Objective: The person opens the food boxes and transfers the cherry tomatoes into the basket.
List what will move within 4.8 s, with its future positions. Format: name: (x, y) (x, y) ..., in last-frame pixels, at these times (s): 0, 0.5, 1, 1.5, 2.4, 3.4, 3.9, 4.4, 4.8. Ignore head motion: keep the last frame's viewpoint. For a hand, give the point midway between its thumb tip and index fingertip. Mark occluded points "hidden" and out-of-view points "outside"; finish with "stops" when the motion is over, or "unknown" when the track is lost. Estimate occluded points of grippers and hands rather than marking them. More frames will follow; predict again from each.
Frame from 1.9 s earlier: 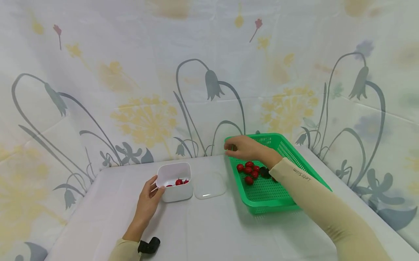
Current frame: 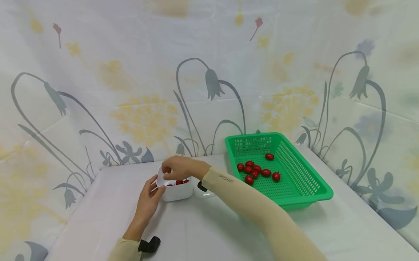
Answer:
red cherry tomato: (179, 183) hidden hidden hidden hidden (173, 179) (176, 168) (200, 159) (231, 152)
right hand: (167, 176) (165, 181) (169, 185) (171, 185) (176, 182) (175, 181) (178, 170) (200, 162) (231, 155)

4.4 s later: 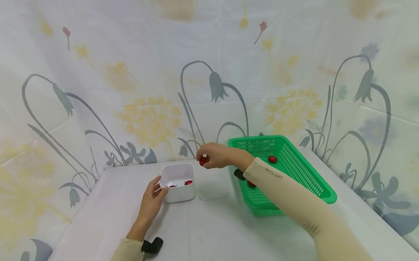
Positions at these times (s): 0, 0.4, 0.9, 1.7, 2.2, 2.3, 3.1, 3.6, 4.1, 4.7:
red cherry tomato: (204, 160) (234, 154) (259, 155) (264, 166) (266, 169) stops
right hand: (204, 164) (234, 157) (258, 156) (263, 168) (263, 164) (261, 162) (225, 157) (198, 163) (182, 169) (178, 178)

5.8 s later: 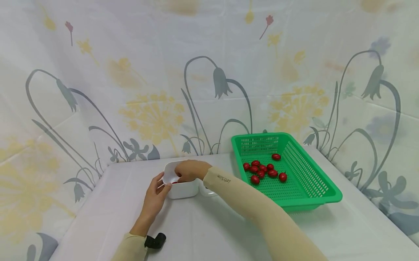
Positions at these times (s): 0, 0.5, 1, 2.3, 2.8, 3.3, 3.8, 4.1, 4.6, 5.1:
red cherry tomato: hidden hidden hidden (178, 166) (201, 159) (233, 151) (254, 160) (260, 167) (264, 167) (270, 190)
right hand: (183, 180) (184, 180) (183, 180) (181, 169) (201, 162) (232, 154) (254, 161) (261, 169) (266, 171) (257, 160)

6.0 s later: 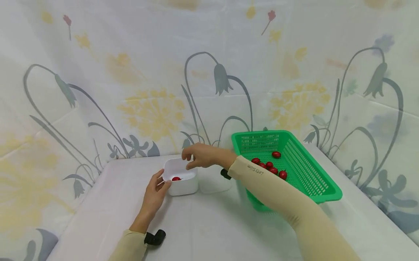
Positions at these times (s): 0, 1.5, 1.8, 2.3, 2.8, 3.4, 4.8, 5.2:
red cherry tomato: (176, 179) hidden hidden hidden hidden (177, 174) (248, 144) (261, 154)
right hand: (188, 164) (177, 179) (176, 179) (176, 181) (179, 180) (180, 177) (246, 149) (260, 158)

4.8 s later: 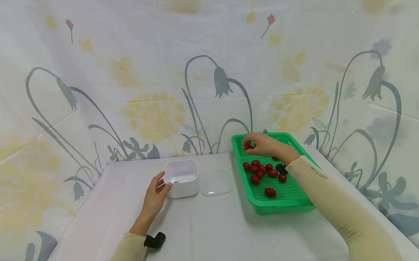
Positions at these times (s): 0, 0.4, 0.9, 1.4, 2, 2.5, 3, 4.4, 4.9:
red cherry tomato: (248, 146) (261, 156) (264, 158) (268, 157) stops
red cherry tomato: hidden hidden hidden hidden hidden hidden hidden (173, 180) (178, 167)
right hand: (245, 151) (260, 160) (261, 161) (254, 152) (213, 155) (180, 167) (175, 177) (177, 182) (183, 168)

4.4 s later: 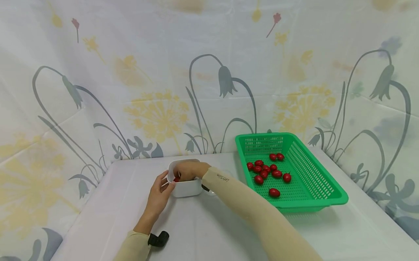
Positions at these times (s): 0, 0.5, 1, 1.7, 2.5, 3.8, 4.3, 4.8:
red cherry tomato: (177, 179) (181, 166) (224, 148) (260, 164) (269, 182) stops
right hand: (181, 181) (186, 167) (226, 152) (261, 165) (268, 177) (212, 151) (184, 169) (179, 179)

